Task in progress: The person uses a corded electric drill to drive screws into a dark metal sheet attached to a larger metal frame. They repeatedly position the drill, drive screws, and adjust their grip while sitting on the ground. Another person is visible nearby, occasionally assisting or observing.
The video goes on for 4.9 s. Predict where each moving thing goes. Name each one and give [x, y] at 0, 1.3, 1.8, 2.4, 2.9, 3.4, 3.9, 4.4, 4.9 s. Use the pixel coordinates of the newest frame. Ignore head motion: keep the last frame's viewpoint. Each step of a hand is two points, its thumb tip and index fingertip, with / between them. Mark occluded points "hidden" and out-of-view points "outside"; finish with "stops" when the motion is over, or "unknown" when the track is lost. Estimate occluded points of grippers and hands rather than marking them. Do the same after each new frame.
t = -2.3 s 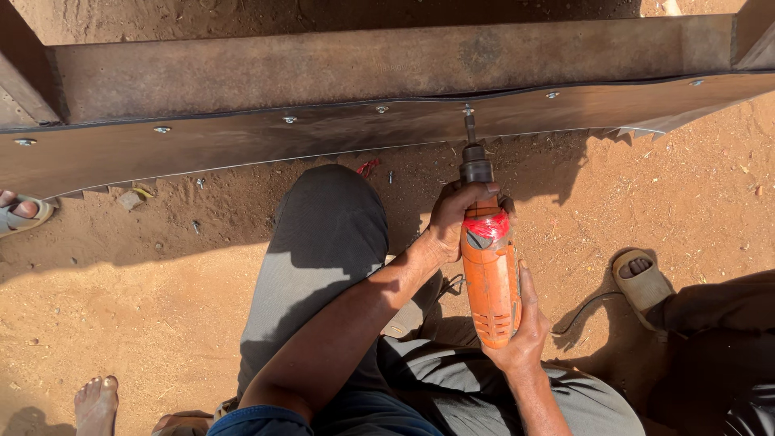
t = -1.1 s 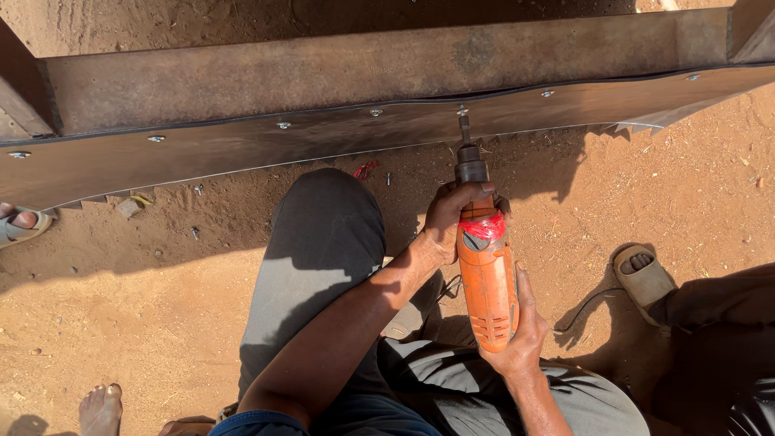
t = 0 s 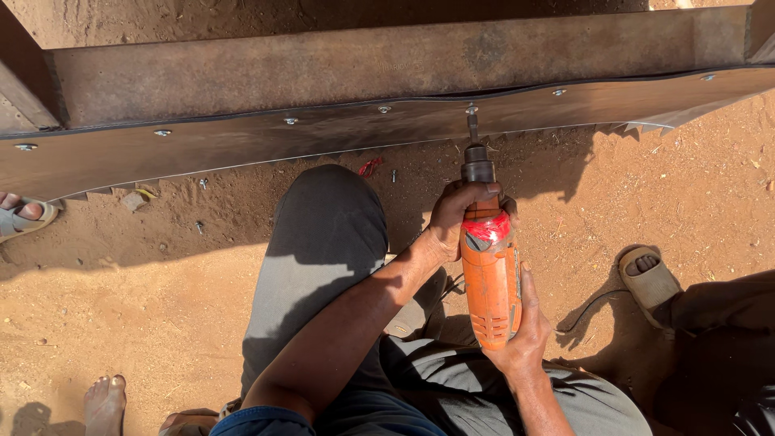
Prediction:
left hand: [493, 189]/[494, 190] [463, 145]/[412, 131] [366, 25]/[314, 75] stops

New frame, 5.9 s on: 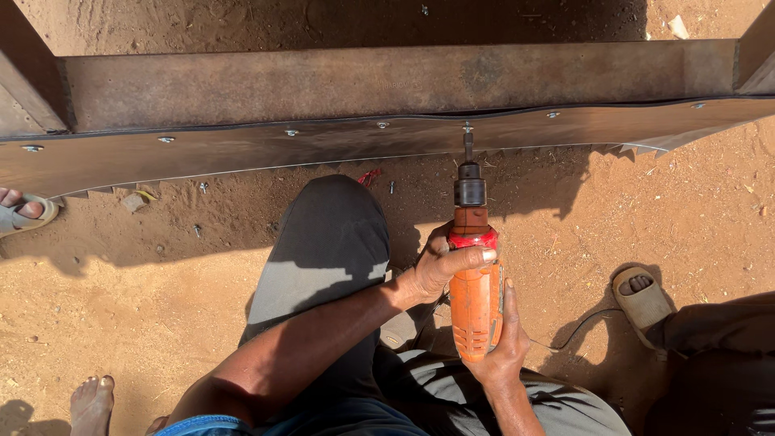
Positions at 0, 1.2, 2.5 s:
left hand: [485, 258]/[492, 239] [484, 259]/[490, 240] [452, 239]/[487, 226]

